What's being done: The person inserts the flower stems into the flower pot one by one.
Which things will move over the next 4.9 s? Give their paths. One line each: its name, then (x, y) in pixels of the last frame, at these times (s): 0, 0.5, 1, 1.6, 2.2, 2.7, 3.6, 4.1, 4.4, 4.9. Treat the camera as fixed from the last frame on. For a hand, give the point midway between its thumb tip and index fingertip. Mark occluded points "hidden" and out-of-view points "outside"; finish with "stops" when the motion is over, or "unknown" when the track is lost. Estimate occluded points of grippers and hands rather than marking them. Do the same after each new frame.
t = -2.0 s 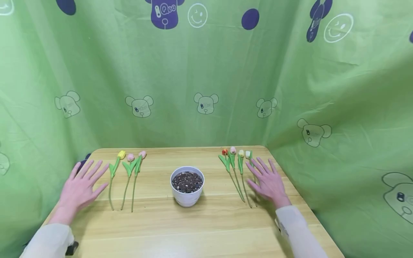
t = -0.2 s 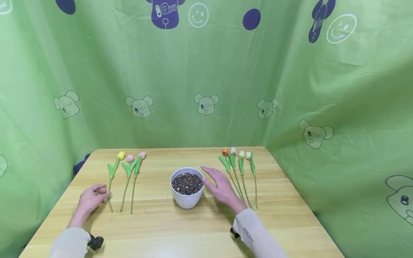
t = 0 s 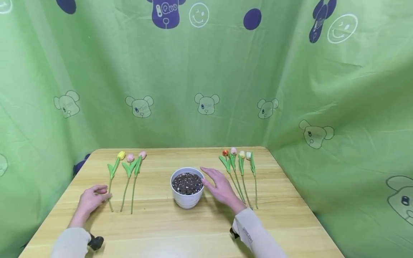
yellow tulip: (112, 178) (111, 177) (113, 177) (114, 178) (113, 177) (114, 177) (115, 177) (115, 176) (113, 171) (119, 159)
left hand: (121, 189) (121, 191) (120, 191) (118, 192) (115, 191) (114, 192) (115, 192) (113, 191) (112, 188) (122, 179)

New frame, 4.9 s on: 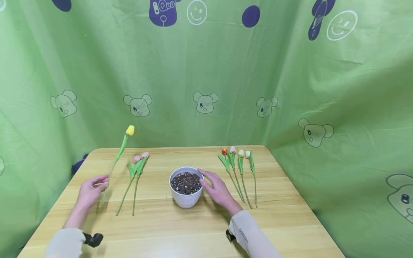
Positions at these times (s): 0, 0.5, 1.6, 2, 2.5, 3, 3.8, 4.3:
yellow tulip: (117, 159) (129, 149) (160, 138) (168, 136) (179, 137) (187, 140) (192, 145) (193, 146)
left hand: (121, 178) (136, 171) (174, 158) (184, 157) (196, 157) (202, 158) (205, 161) (204, 161)

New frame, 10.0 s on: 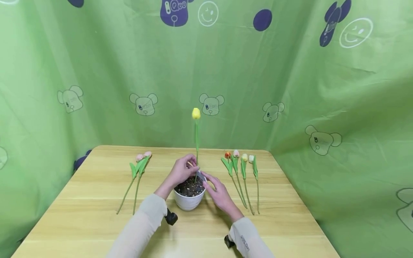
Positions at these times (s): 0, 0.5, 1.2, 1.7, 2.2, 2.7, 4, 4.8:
left hand: (208, 166) (209, 167) (209, 166) (209, 167) (209, 166) (206, 165) (155, 166) (141, 179)

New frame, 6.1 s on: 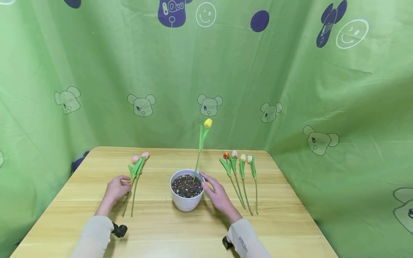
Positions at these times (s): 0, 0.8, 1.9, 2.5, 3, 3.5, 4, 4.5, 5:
pink tulip: (132, 181) (133, 178) (142, 166) (134, 177) (131, 177) (130, 179) (130, 176) (137, 171) (153, 163)
left hand: (142, 183) (143, 183) (154, 170) (145, 178) (139, 187) (135, 189) (134, 186) (141, 179) (156, 174)

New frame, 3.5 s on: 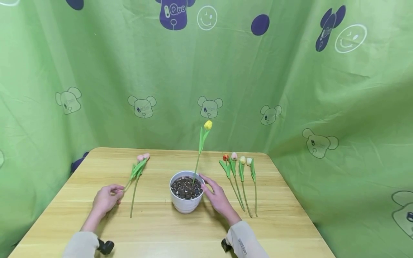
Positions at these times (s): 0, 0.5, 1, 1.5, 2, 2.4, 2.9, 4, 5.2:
pink tulip: (130, 180) (130, 177) (137, 172) (153, 164) (163, 160) (170, 151) (178, 145) (186, 148) (191, 152)
left hand: (135, 190) (134, 187) (140, 180) (156, 175) (167, 171) (178, 162) (189, 156) (197, 159) (200, 163)

